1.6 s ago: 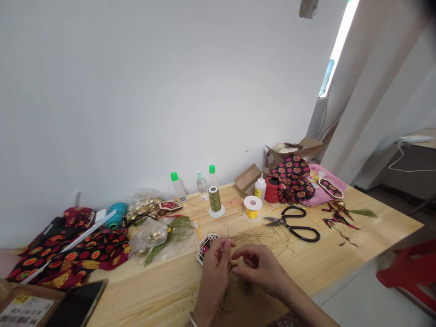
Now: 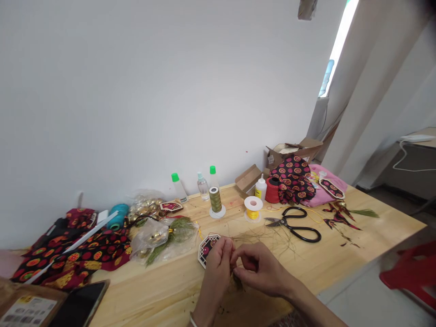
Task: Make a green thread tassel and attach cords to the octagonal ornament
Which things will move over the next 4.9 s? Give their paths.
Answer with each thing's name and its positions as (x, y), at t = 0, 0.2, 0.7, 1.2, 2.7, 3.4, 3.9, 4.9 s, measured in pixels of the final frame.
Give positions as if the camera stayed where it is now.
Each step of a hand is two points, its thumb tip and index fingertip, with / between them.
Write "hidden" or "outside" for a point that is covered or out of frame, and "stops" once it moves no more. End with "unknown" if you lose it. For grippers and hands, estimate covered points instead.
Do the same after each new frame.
green thread tassel with gold cord: (236, 277) (236, 277) (234, 271) (233, 267) stops
left hand: (232, 239)/(233, 255) (233, 239)/(234, 254) (230, 238)/(233, 252) (228, 238)/(230, 254) (230, 239)/(233, 250) (230, 239)/(234, 252) (231, 239)/(235, 253) (224, 235)/(227, 249)
right hand: (238, 270)/(232, 270) (239, 273)/(236, 273) (236, 271)/(234, 269) (237, 269)/(236, 270) (234, 268)/(232, 261) (236, 270)/(236, 263) (235, 269)/(238, 261) (248, 277)/(244, 288)

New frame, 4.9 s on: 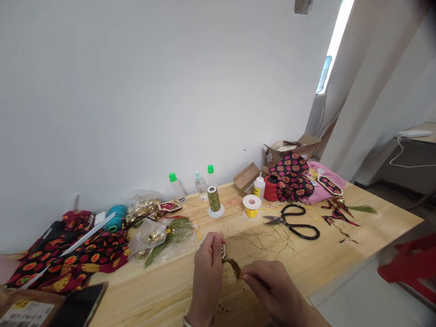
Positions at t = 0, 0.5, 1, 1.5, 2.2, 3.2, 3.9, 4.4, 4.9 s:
green thread tassel with gold cord: (234, 266) (238, 273) (239, 238) (230, 227) (227, 233) (228, 272) (232, 281) (232, 273) (241, 247)
left hand: (222, 235)/(225, 249) (225, 235)/(229, 248) (226, 218)/(229, 231) (225, 202)/(231, 210) (223, 206)/(228, 213) (218, 228)/(223, 238) (238, 260)/(243, 274) (233, 254)/(239, 266) (241, 262)/(243, 264)
right hand: (246, 277)/(242, 287) (242, 262)/(244, 277) (234, 230)/(239, 240) (224, 206)/(229, 218) (227, 212)/(230, 219) (239, 268)/(239, 275) (235, 246)/(232, 249) (238, 265)/(236, 266) (244, 260)/(237, 238)

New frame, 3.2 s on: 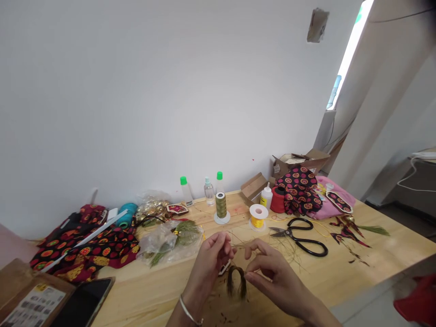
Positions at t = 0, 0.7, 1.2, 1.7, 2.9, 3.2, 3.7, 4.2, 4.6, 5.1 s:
green thread tassel with gold cord: (236, 277) (240, 287) (239, 279) (249, 253) (255, 257) (246, 270) (254, 276) (254, 282) (244, 294) (256, 277)
left hand: (227, 233)/(232, 243) (246, 266)/(251, 281) (242, 259)/(247, 273) (249, 267)/(251, 271) (237, 249)/(250, 248) (233, 251)/(247, 253) (237, 257)/(248, 262) (234, 258)/(242, 264) (235, 265)/(241, 270) (222, 268)/(220, 271)
right hand: (247, 273)/(247, 281) (243, 252)/(240, 255) (245, 271)/(243, 273) (252, 266)/(247, 245) (251, 243)/(241, 241) (246, 258)/(238, 257) (254, 255)/(253, 256) (261, 265)/(260, 269) (317, 236)/(315, 248) (343, 238)/(342, 249)

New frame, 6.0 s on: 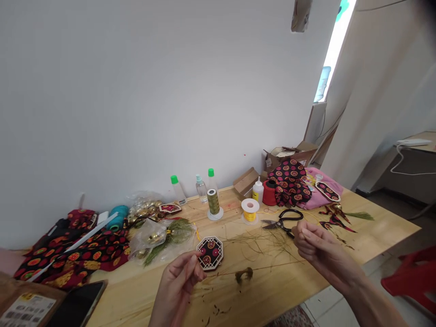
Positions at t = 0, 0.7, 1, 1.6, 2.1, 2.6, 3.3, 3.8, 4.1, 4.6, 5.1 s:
green thread tassel with gold cord: (243, 274) (221, 291) (225, 278) (229, 270) (241, 306) (252, 302) (247, 298) (245, 302) (236, 294) (227, 283) (245, 278)
left hand: (198, 258)/(201, 255) (215, 228)/(225, 232) (216, 258)/(241, 262) (228, 280)/(223, 251) (248, 291)/(255, 289) (250, 268)/(267, 292) (253, 287)/(259, 291) (247, 289)/(251, 291) (245, 283)/(249, 286) (236, 275)/(243, 287) (240, 280)/(239, 259)
right hand: (302, 231)/(306, 242) (215, 247)/(224, 262) (240, 221)/(247, 232) (228, 233)/(233, 245) (268, 204)/(271, 214) (270, 280)/(254, 260) (243, 255)/(254, 273) (240, 254)/(248, 273) (244, 261)/(258, 274) (249, 273)/(253, 278) (244, 261)/(252, 276)

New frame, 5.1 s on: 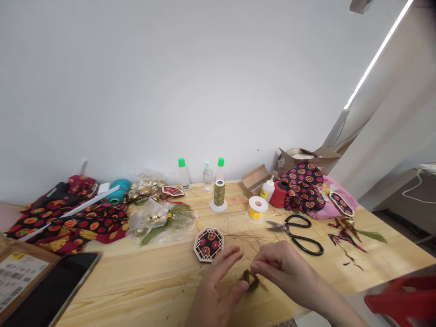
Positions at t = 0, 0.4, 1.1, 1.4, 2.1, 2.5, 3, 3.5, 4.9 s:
green thread tassel with gold cord: (250, 281) (252, 278) (263, 283) (261, 282) (264, 295) (268, 290) (260, 289) (258, 291) (259, 288)
left hand: (244, 282)/(244, 258) (252, 272)/(256, 274) (253, 269)/(254, 274) (258, 276)/(257, 281) (252, 275)/(253, 278) (262, 275)/(259, 292) (258, 279)/(250, 289) (257, 280)/(246, 287) (259, 282)/(252, 290)
right hand: (252, 263)/(257, 280) (250, 264)/(253, 277) (259, 278)/(246, 264) (255, 295)/(244, 269) (264, 287)/(261, 304) (269, 289)/(269, 309) (262, 294)/(255, 308) (259, 309)/(252, 276) (263, 287)/(263, 308)

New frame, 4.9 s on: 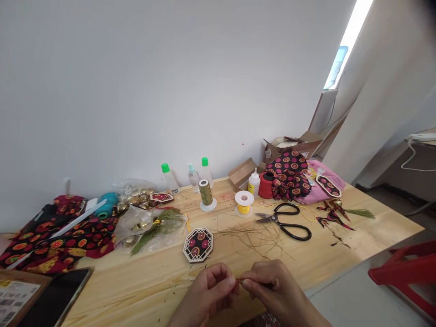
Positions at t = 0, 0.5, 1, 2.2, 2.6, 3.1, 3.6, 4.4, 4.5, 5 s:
green thread tassel with gold cord: (239, 282) hidden hidden (234, 232) (239, 234) (231, 269) (221, 292) (211, 289) (217, 285) (220, 255)
left hand: (237, 277)/(232, 286) (240, 301)/(245, 277) (232, 291)/(242, 295) (230, 232)/(226, 250) (233, 235)/(227, 253) (207, 259)/(213, 279) (210, 281)/(206, 297) (201, 271)/(199, 282) (206, 265)/(207, 271) (206, 242)/(209, 250)
right hand: (242, 282)/(246, 301) (237, 282)/(245, 304) (237, 284)/(238, 303) (223, 267)/(214, 273) (242, 261)/(235, 268) (262, 246)/(256, 250) (239, 234)/(228, 223) (223, 238)/(219, 239) (222, 231)/(217, 232) (212, 232)/(202, 241)

